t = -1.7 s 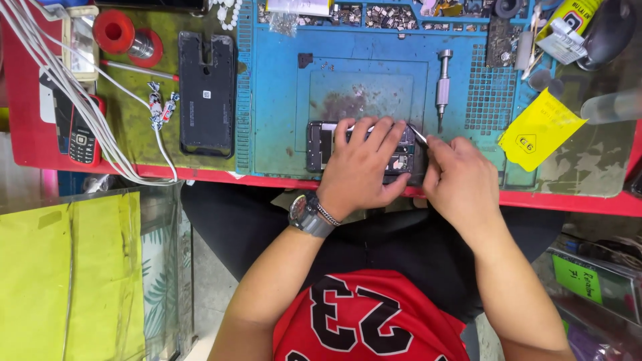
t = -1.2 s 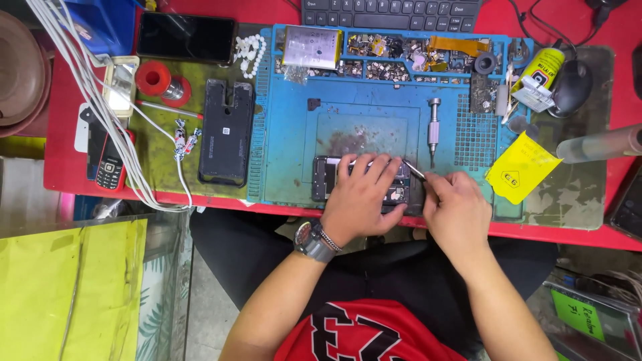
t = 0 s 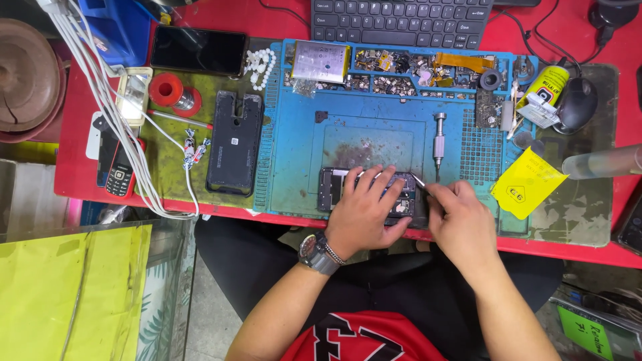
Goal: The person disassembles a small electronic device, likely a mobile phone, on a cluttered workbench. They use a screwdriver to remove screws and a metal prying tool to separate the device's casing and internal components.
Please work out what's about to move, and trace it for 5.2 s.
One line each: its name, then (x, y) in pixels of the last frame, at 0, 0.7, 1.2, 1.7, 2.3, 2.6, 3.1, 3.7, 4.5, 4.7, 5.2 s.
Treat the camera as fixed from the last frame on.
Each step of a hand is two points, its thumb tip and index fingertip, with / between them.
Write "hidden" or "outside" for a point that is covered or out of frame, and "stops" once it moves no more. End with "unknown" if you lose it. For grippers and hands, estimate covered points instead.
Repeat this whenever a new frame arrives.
right hand: (433, 199)/(427, 190) (435, 199)/(426, 185) (428, 205)/(419, 190) (425, 203)/(419, 187) (426, 203)/(420, 191) (425, 204)/(422, 191) (435, 201)/(424, 190) (434, 200)/(426, 193) (426, 202)/(424, 193) (422, 209)/(421, 183) (424, 200)/(422, 184)

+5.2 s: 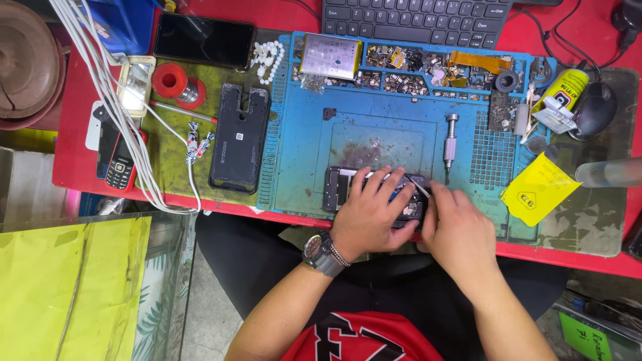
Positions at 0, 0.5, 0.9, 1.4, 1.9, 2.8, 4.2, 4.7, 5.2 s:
metal tweezers: (422, 190) (424, 222) (406, 296) (405, 298) (427, 292) (536, 182) stops
silver precision screwdriver: (449, 146) (449, 146) (449, 146) (449, 146) (449, 146) (476, 141) (445, 160) (442, 173) (445, 162)
left hand: (418, 221)/(414, 186) (403, 213)/(410, 197) (395, 296)/(390, 295) (387, 296)/(377, 298) (355, 275)/(351, 276) (357, 267)/(339, 271) (365, 205)/(357, 183) (406, 204)/(402, 188) (424, 198)/(421, 181)
right hand: (433, 203)/(431, 186) (427, 229)/(423, 221) (399, 298)/(403, 284) (394, 294)/(419, 300) (401, 290)/(454, 303) (465, 148)/(471, 147) (438, 177)/(451, 159) (437, 175)/(447, 166) (448, 168)/(451, 143)

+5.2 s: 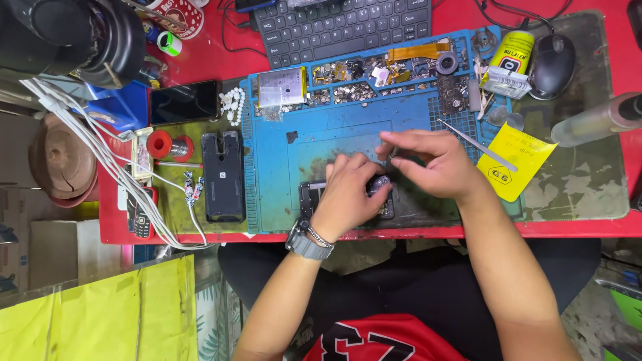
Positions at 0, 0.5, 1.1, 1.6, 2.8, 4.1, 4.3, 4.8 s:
silver precision screwdriver: (388, 155) (402, 136) (400, 134) (401, 135) (402, 142) (384, 192) (383, 192) (408, 147)
opened black smartphone with exposed internals: (347, 201) (346, 201) (346, 201) (346, 201) (348, 201) (346, 202) (347, 201) (370, 198)
left hand: (387, 192)/(382, 177) (370, 168)/(368, 166) (322, 144)/(331, 136) (346, 172)/(343, 158) (310, 233)/(305, 184) (320, 230)/(307, 181) (317, 229)/(307, 181) (347, 232)/(330, 180)
right hand: (392, 160)/(382, 138) (406, 135)/(414, 92) (405, 133)/(413, 90) (402, 135)/(410, 95) (398, 139)/(387, 120) (395, 194)/(383, 186) (399, 192)/(387, 181) (429, 134)/(432, 109)

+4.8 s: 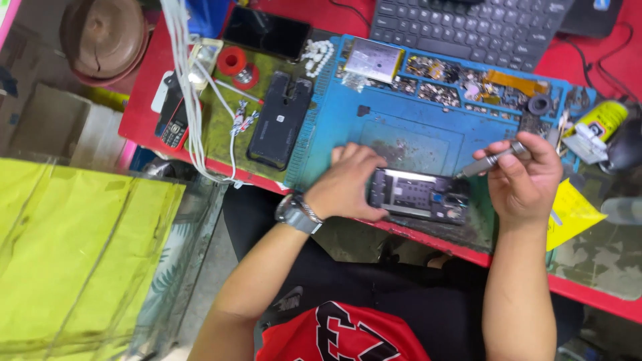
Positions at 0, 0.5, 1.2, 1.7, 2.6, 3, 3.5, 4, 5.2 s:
silver precision screwdriver: (488, 161) (407, 141) (402, 152) (404, 155) (397, 158) (404, 148) (404, 148) (401, 154) (401, 139)
left hand: (386, 218)/(385, 165) (388, 216)/(384, 171) (391, 216)/(387, 172) (390, 216)/(387, 174) (390, 217)/(391, 171) (394, 205)/(393, 166) (386, 178)/(392, 169) (388, 177)/(391, 169) (351, 142)/(359, 137)
right hand: (505, 159)/(522, 137) (414, 139)/(417, 119) (410, 150)/(412, 135) (409, 155)/(416, 140) (399, 162)/(405, 146) (407, 151)/(408, 135) (409, 147)/(404, 133) (405, 154)/(403, 138) (395, 152)/(413, 107)

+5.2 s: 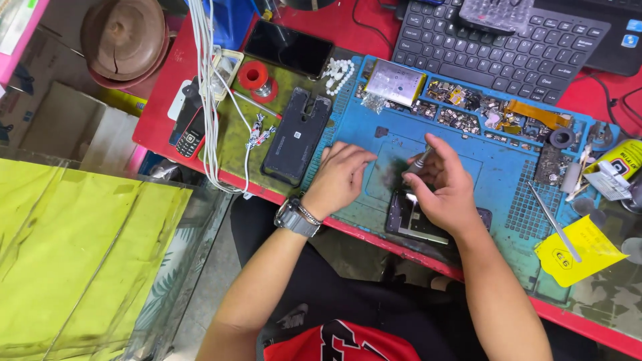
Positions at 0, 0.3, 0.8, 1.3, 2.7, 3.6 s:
silver precision screwdriver: (416, 165) (406, 177) (403, 186) hidden (406, 183) (423, 178)
left hand: (365, 165)/(373, 159) (358, 158)/(367, 153) (390, 199)/(395, 191) (393, 204)/(393, 196) (394, 203)/(396, 193) (393, 192)/(395, 195)
right hand: (409, 178)/(431, 134) (404, 189)/(407, 158) (402, 185)/(405, 179) (406, 185)/(392, 185) (409, 185)/(409, 180) (427, 181)/(439, 149)

